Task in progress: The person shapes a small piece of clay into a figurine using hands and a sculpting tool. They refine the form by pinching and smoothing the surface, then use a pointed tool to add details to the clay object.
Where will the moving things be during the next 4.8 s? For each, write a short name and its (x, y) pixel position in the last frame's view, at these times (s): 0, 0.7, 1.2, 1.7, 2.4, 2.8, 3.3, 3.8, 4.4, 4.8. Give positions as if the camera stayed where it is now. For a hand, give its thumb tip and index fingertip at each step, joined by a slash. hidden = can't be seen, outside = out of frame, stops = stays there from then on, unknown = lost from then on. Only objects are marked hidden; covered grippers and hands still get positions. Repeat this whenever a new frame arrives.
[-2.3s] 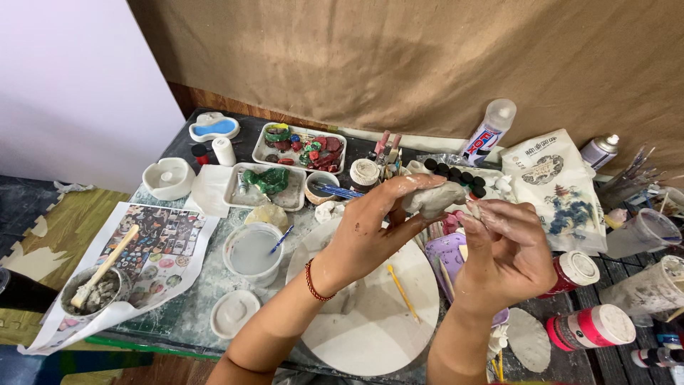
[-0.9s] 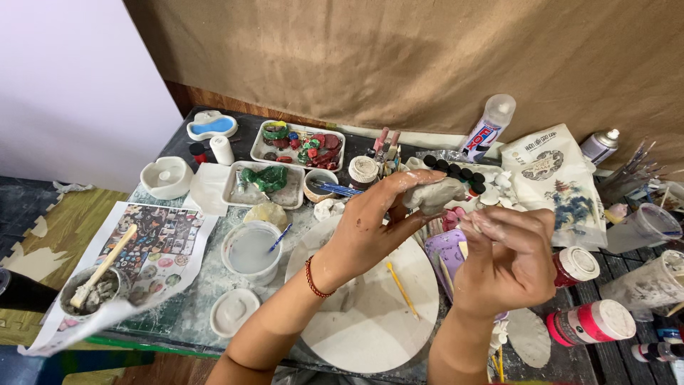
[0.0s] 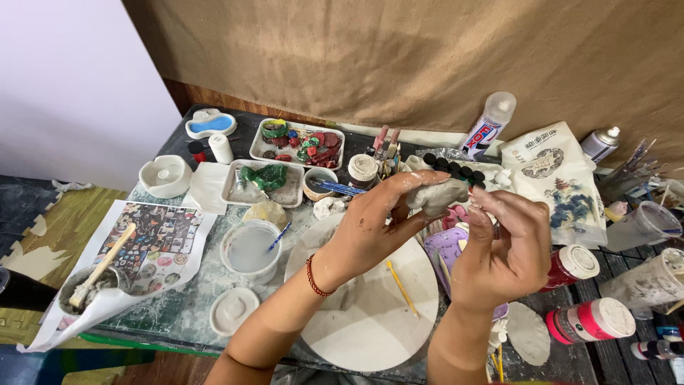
gray clay figurine: (438, 196) (442, 202) (446, 228) (446, 213) (445, 218) (448, 225) (454, 230) (446, 220) stops
left hand: (431, 221)/(432, 176) (438, 218)/(437, 189) (446, 243)/(440, 213) (436, 232)/(443, 194) (434, 238)/(445, 196) (439, 243)/(451, 204) (441, 252)/(459, 215) (436, 243)/(442, 201) stops
right hand: (472, 203)/(483, 195) (447, 211)/(475, 188) (468, 241)/(467, 192) (483, 209)/(451, 184) (477, 224)/(454, 200) (479, 226)/(458, 201) (468, 232)/(459, 206) (467, 229)/(452, 191) (466, 231)/(454, 198) (479, 226)/(450, 202)

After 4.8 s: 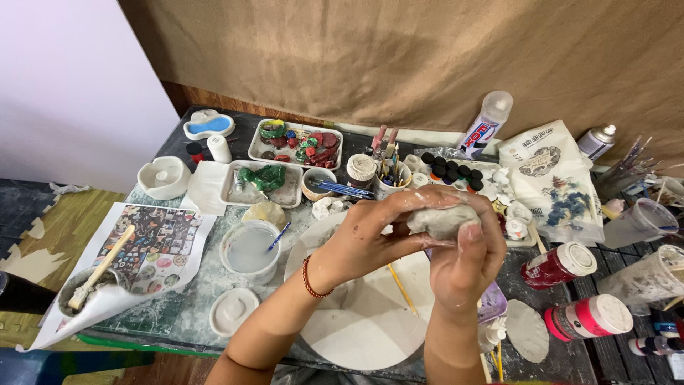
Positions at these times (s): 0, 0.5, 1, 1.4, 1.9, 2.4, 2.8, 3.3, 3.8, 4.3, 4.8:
gray clay figurine: (442, 221) (442, 216) (442, 215) (443, 216) (439, 217) (428, 221) (426, 222) (435, 218) (443, 220) (442, 216) (435, 215)
left hand: (434, 245)/(439, 200) (434, 243)/(437, 195) (436, 244)/(435, 192) (435, 243)/(438, 194) (426, 241)/(434, 197) (416, 247)/(433, 198) (405, 246)/(428, 196) (422, 244)/(436, 192) (429, 246)/(442, 198) (427, 238)/(440, 193) (422, 240)/(437, 191)
right hand: (476, 223)/(447, 200) (479, 219)/(451, 195) (480, 223)/(450, 189) (494, 226)/(455, 189) (489, 217)/(455, 198) (458, 217)/(441, 207) (453, 218)/(443, 211) (451, 225)/(446, 201) (447, 226)/(443, 203) (429, 233)/(439, 197) (453, 213)/(445, 193)

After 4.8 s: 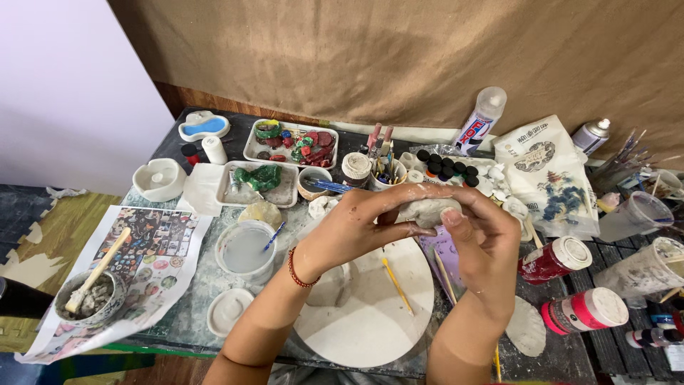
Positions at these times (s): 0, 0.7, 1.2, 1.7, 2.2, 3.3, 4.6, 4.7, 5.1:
left hand: (416, 237)/(431, 188) (414, 241)/(430, 190) (409, 246)/(431, 197) (431, 234)/(438, 182) (427, 234)/(435, 193) (434, 242)/(438, 190) (431, 242)/(439, 193) (423, 236)/(434, 193) (434, 244)/(438, 186)
right hand: (446, 210)/(439, 190) (445, 208)/(437, 198) (437, 225)/(436, 211) (458, 215)/(434, 194) (420, 218)/(433, 190) (456, 209)/(435, 191) (414, 226)/(439, 196) (401, 223)/(431, 193) (467, 211)/(441, 190)

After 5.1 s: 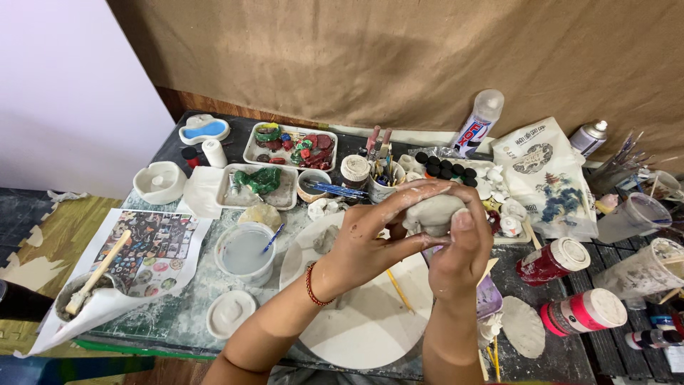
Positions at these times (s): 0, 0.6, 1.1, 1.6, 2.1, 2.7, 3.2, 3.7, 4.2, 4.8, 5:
gray clay figurine: (434, 215) (436, 216) (435, 219) (440, 224) (439, 221) (441, 218) (440, 216) (438, 216) (438, 216) (450, 237) (454, 246)
left hand: (433, 245)/(437, 187) (431, 247)/(436, 195) (430, 247)/(437, 197) (430, 251)/(440, 203) (427, 244)/(438, 195) (428, 246)/(436, 195) (429, 244)/(439, 190) (433, 244)/(438, 190) (431, 244)/(442, 190) (424, 258)/(440, 184) (417, 256)/(446, 228)
right hand: (466, 212)/(440, 192) (461, 212)/(433, 193) (460, 213)/(429, 196) (464, 216)/(441, 205) (421, 220)/(428, 201) (423, 215)/(430, 203) (426, 224)/(435, 195) (482, 222)/(434, 197) (495, 204)/(452, 180) (426, 249)/(443, 218) (433, 263)/(447, 231)

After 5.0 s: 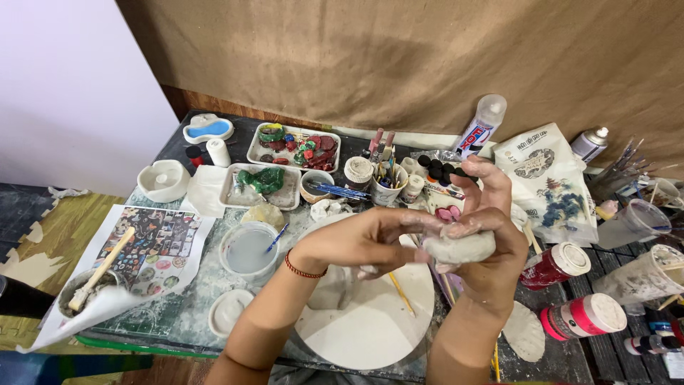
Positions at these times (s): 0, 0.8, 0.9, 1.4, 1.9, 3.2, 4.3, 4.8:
gray clay figurine: (458, 247) (439, 258) (437, 256) (444, 239) (443, 244) (439, 248) (433, 253) (428, 252)
spare scrap of gray clay: (369, 268) (369, 260) (368, 256) (376, 247) (376, 247) (374, 246) (369, 245) (363, 246)
left hand: (421, 256)/(450, 230) (420, 243)/(443, 250) (421, 237)/(446, 239) (424, 228)/(435, 222) (428, 233)/(438, 223) (425, 237)/(446, 217) (420, 243)/(445, 229) (416, 244)/(433, 233)
right hand: (438, 263)/(452, 232) (431, 282)/(431, 242) (436, 280)/(436, 226) (439, 262)/(454, 215) (469, 231)/(519, 171) (462, 232)/(468, 185) (455, 247)/(459, 197) (448, 267)/(439, 223)

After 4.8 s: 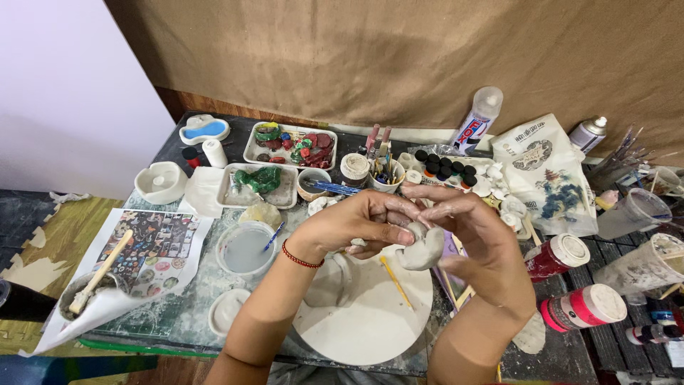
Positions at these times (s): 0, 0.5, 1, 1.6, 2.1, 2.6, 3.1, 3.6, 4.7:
gray clay figurine: (421, 247) (416, 250) (420, 243) (405, 166) (392, 157) (401, 164) (395, 162) (411, 176) (416, 178)
spare scrap of gray clay: (357, 243) (356, 242) (358, 240) (373, 209) (375, 216) (380, 218) (372, 221) (377, 235) (381, 234)
small clay bit: hidden hidden hidden hidden hidden hidden (406, 211) (438, 213) hidden
left hand: (410, 239)/(427, 229) (407, 241)/(427, 227) (408, 238)/(438, 203) (382, 162)/(401, 166) (371, 160)/(381, 159) (379, 164)/(391, 165) (372, 164)/(391, 164) (385, 176)/(405, 174) (391, 177)/(411, 176)
right hand: (440, 261)/(431, 218) (440, 232)/(438, 234) (435, 243)/(438, 221) (464, 187)/(475, 189) (382, 222)/(389, 195) (387, 218)/(389, 212) (410, 215)/(417, 200) (441, 213)/(455, 216) (444, 206)/(461, 207)

